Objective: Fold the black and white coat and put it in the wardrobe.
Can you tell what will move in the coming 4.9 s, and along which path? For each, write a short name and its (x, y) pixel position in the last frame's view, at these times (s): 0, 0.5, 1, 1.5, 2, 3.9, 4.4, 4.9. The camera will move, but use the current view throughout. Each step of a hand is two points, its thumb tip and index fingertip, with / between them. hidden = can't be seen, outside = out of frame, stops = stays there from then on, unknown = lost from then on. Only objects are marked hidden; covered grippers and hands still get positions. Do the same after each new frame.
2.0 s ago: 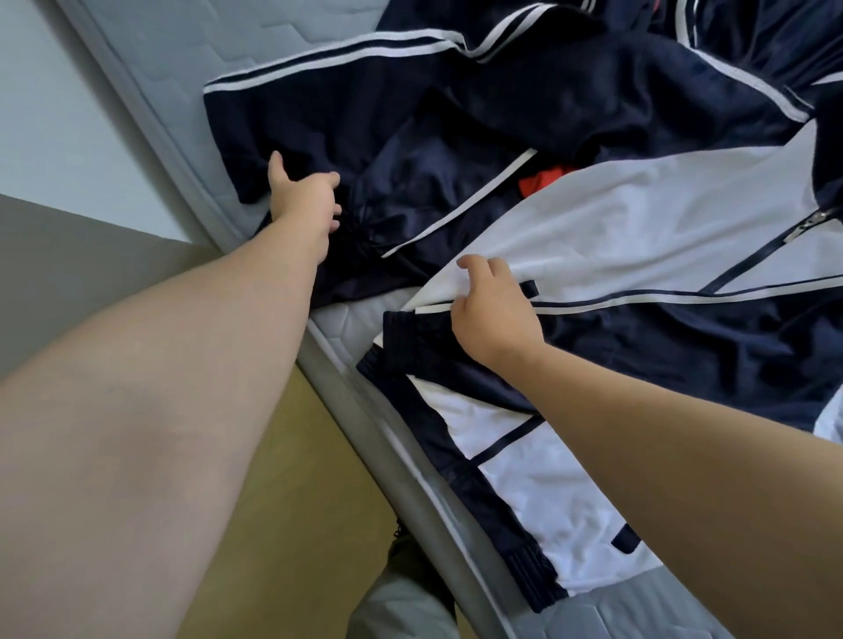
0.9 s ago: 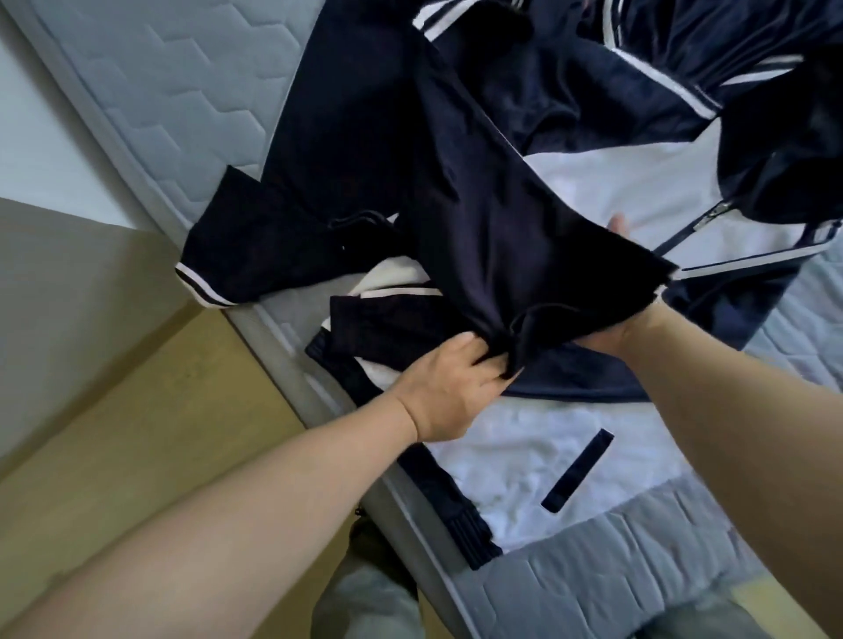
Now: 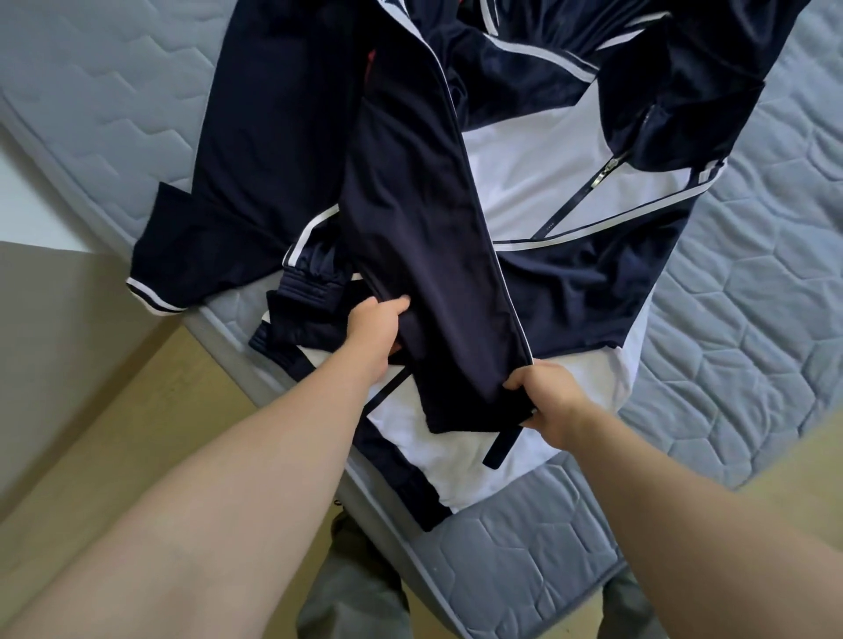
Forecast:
black and white coat: (566, 264) (566, 264) (506, 261) (510, 272) (512, 263) (501, 270) (480, 274) (497, 263)
navy trousers with white stripes: (402, 171) (318, 87) (301, 91) stops
left hand: (410, 299)/(407, 296) (301, 175)/(318, 189) (314, 247)/(295, 245) (413, 395)/(410, 388) (492, 251)/(478, 274) (425, 155)/(429, 145) (430, 142)/(436, 147) (429, 163)/(432, 153)
right hand: (509, 390)/(500, 374) (360, 288)/(340, 292) (377, 278)/(375, 275) (445, 311)/(457, 309) (468, 348)/(476, 359) (533, 349)/(520, 360) (488, 100)/(533, 119) (543, 166)/(548, 154)

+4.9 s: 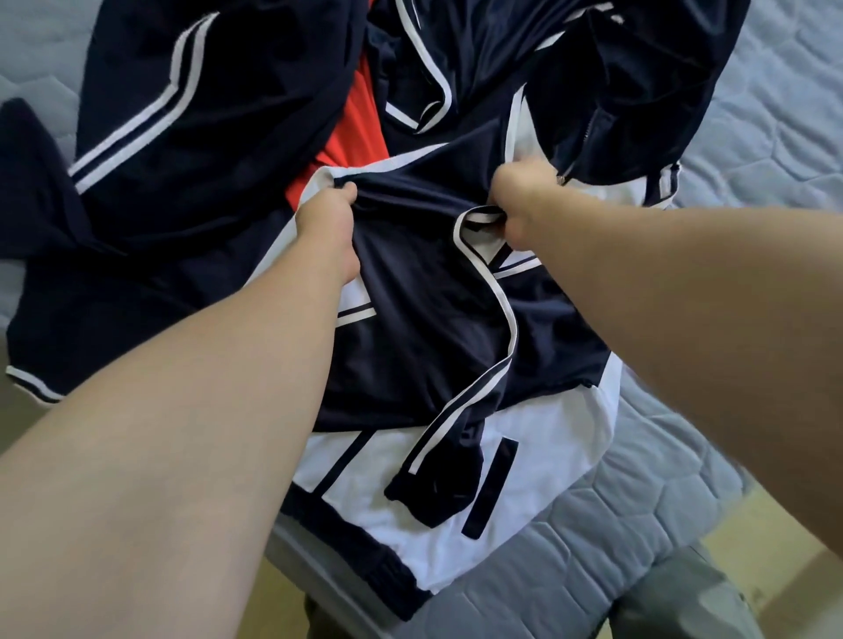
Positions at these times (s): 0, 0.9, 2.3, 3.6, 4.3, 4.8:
black and white coat: (454, 290) (431, 302) (453, 325) (494, 307) (376, 392) (343, 405)
left hand: (358, 197)/(359, 186) (445, 414)/(409, 399) (396, 356)/(363, 363) (487, 88)/(507, 89) (238, 403)/(264, 377) (278, 472)/(229, 490)
right hand: (491, 189)/(494, 178) (461, 293)/(504, 282) (546, 406)/(558, 406) (657, 189)/(679, 198) (334, 541)/(338, 528) (440, 417)/(436, 384)

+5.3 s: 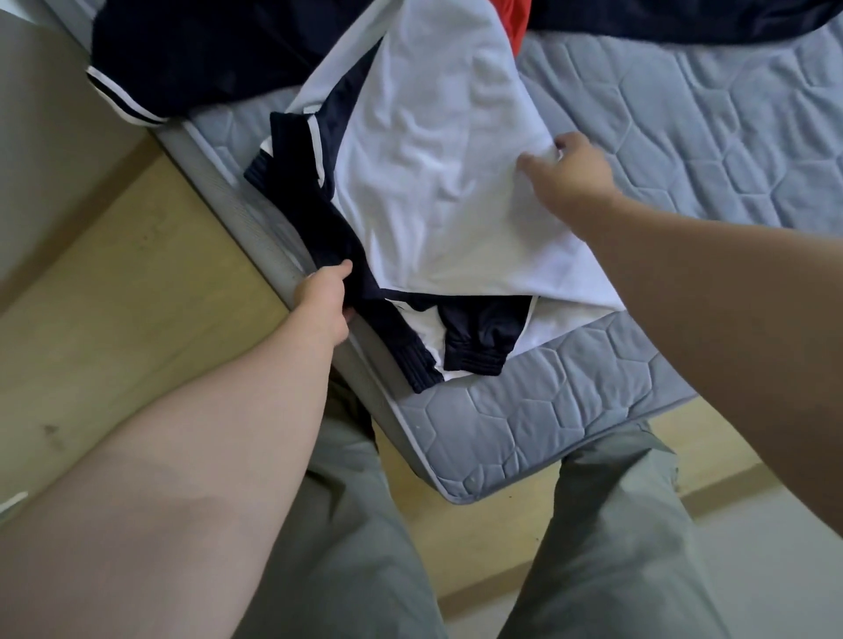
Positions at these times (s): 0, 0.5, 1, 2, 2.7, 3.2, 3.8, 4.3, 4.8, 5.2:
black and white coat: (435, 191) (432, 189) (434, 196) (435, 195) (436, 202) (432, 199) (388, 111) (397, 111) (496, 213) (506, 232)
left hand: (356, 263)/(343, 268) (364, 255)/(366, 258) (377, 266)/(371, 287) (386, 340)/(369, 336) (373, 341)/(423, 286) (388, 354)/(428, 282) (275, 176)/(299, 214) (280, 162)/(288, 197) (369, 190)/(353, 218) (507, 249)/(501, 205)
right hand: (523, 154)/(542, 151) (516, 146)/(532, 150) (533, 229)/(561, 206) (589, 271)/(603, 262) (615, 237)/(599, 195) (593, 260)/(538, 253) outside outside (616, 158)/(628, 182) (606, 194)/(593, 234)

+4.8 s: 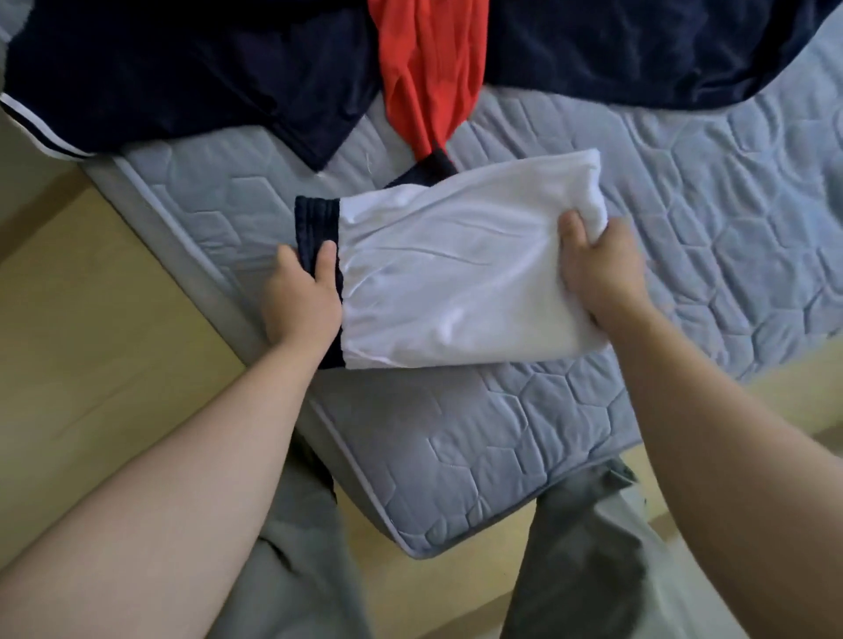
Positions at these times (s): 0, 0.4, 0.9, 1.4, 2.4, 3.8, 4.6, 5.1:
black and white coat: (454, 264) (466, 281) (465, 268) (450, 268) (360, 292) hidden hidden hidden
left hand: (322, 239)/(305, 266) (467, 299)/(460, 254) (475, 278)/(451, 219) (465, 294)/(431, 234) (361, 322)/(331, 319) unknown
right hand: (570, 214)/(582, 234) (562, 246)/(551, 282) (567, 237)/(552, 264) (488, 236)/(492, 258) (368, 223)/(420, 211) unknown

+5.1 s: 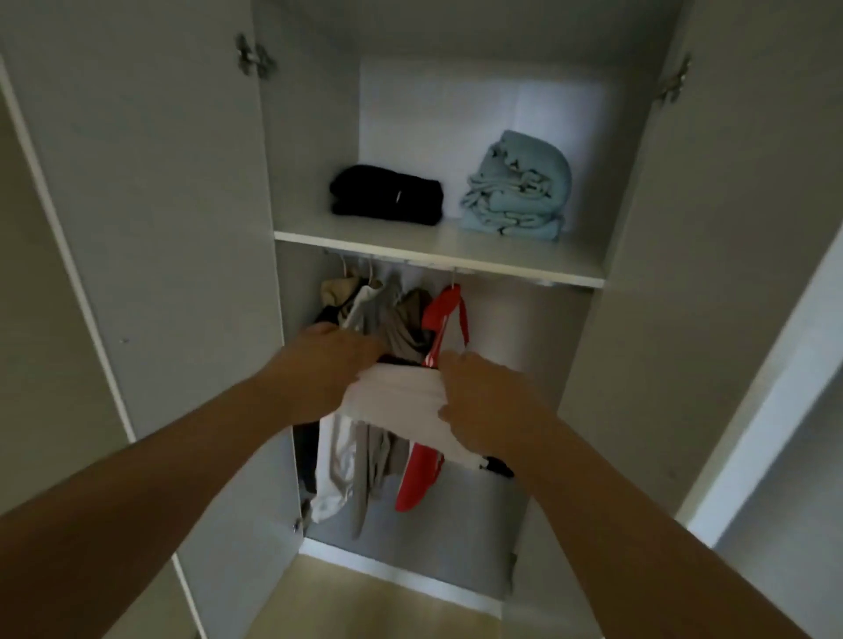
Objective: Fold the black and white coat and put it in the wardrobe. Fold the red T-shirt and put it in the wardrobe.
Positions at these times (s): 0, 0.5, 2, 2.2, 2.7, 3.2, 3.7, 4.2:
black and white coat: (402, 402) (379, 204) (323, 195) (330, 192) (353, 192) hidden hidden hidden
left hand: (355, 368)/(388, 350) (348, 203)/(362, 185) (349, 217)/(342, 221) (351, 215)/(347, 203) (456, 209)/(452, 214) (555, 308)/(545, 317) outside unknown
right hand: (437, 400)/(439, 374) (420, 219)/(412, 193) (367, 223)/(358, 210) (379, 211)/(372, 206) (472, 217)/(470, 220) (570, 310)/(570, 327) outside unknown

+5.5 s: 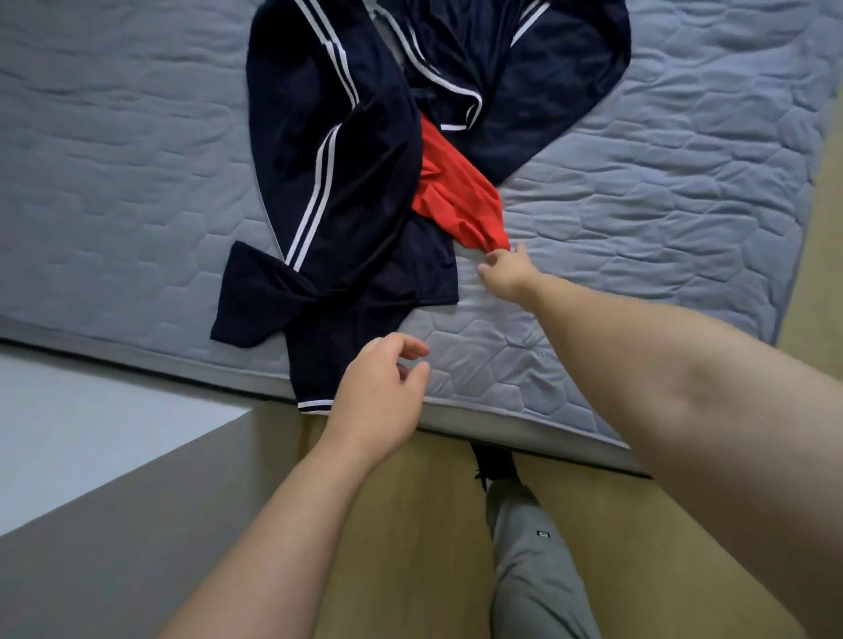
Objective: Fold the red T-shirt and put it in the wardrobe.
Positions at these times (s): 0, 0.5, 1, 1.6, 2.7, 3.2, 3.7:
red T-shirt: (457, 194) (440, 183) (53, 463) hidden hidden hidden hidden
left hand: (422, 363)/(430, 355) (402, 378)/(411, 373) (262, 460)/(203, 283) outside unknown
right hand: (485, 263)/(491, 268) (468, 233)/(479, 244) unknown

